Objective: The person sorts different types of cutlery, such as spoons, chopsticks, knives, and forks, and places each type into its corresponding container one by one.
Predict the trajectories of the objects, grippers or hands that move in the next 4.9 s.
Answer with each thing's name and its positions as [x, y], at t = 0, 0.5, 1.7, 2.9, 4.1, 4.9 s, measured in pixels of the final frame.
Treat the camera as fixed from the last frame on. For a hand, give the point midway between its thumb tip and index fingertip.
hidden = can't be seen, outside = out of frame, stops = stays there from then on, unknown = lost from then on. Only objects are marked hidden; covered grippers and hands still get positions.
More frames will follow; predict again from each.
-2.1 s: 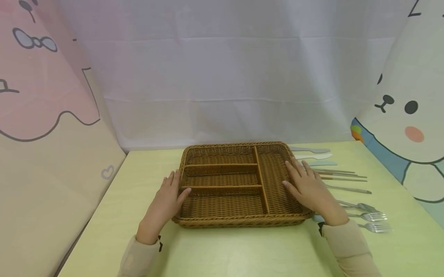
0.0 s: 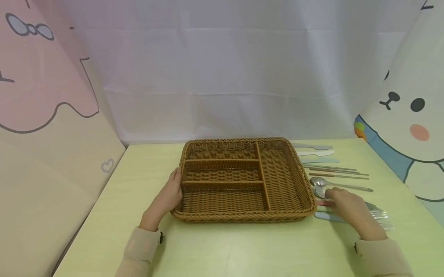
pink-handled fork: [346, 203] [346, 203] [358, 191] [288, 172] [239, 188] [233, 196]
right hand: [325, 205] [328, 205] [342, 191] [276, 173] [226, 194] [216, 202]

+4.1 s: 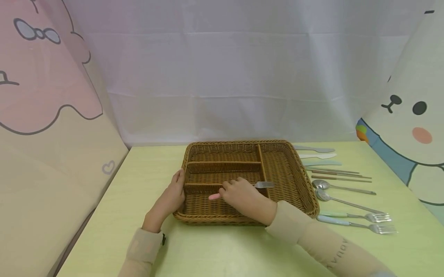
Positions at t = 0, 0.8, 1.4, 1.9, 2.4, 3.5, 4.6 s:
pink-handled fork: [241, 190] [235, 198] [234, 210] stops
left hand: [182, 177] [182, 177] [182, 177] [182, 176] [182, 176] [182, 173] [183, 168]
right hand: [228, 196] [219, 204] [223, 209] [233, 195] [267, 184] [331, 203] [336, 213]

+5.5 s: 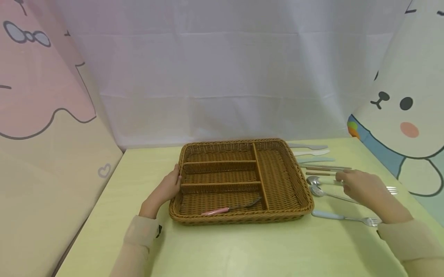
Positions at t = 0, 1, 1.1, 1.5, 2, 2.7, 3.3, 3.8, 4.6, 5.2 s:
green-handled fork: [362, 186] [284, 171] [279, 172] [259, 177] [236, 188] [229, 198] [228, 206] [227, 202] stops
right hand: [340, 186] [271, 170] [267, 171] [246, 180] [223, 192] [215, 204] [218, 208] [225, 197] [262, 184] [296, 183]

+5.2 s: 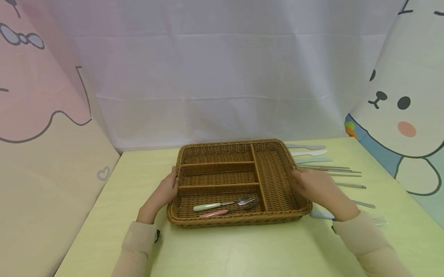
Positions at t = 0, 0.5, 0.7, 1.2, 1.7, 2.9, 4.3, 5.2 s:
blue-handled fork: [348, 219] [348, 219] [348, 219] [348, 219] [347, 218] [355, 211] [322, 187] [277, 181]
right hand: [294, 184] [313, 193] [319, 202] [324, 212] [327, 216] [336, 208] [302, 185] [262, 179]

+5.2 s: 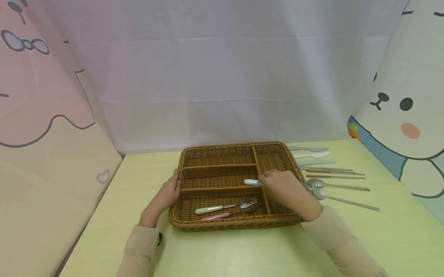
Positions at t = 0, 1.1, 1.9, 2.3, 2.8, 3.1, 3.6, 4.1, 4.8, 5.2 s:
blue-handled fork: [279, 184] [237, 193] [232, 199] [231, 206] [226, 211] stops
right hand: [264, 182] [226, 195] [219, 207] [216, 212] [219, 210] [223, 205] [235, 194] [253, 185] [286, 177] [304, 180]

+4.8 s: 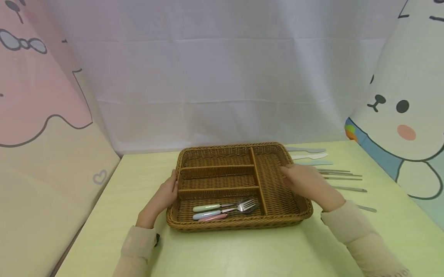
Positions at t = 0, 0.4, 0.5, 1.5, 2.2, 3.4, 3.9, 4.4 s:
long metal spoon: [359, 207] [359, 207] [359, 207] [340, 201] [340, 201] [338, 197] [334, 187] [323, 177]
right hand: [284, 178] [301, 181] [305, 183] [325, 195] [329, 197] [332, 196] [326, 186] [313, 176]

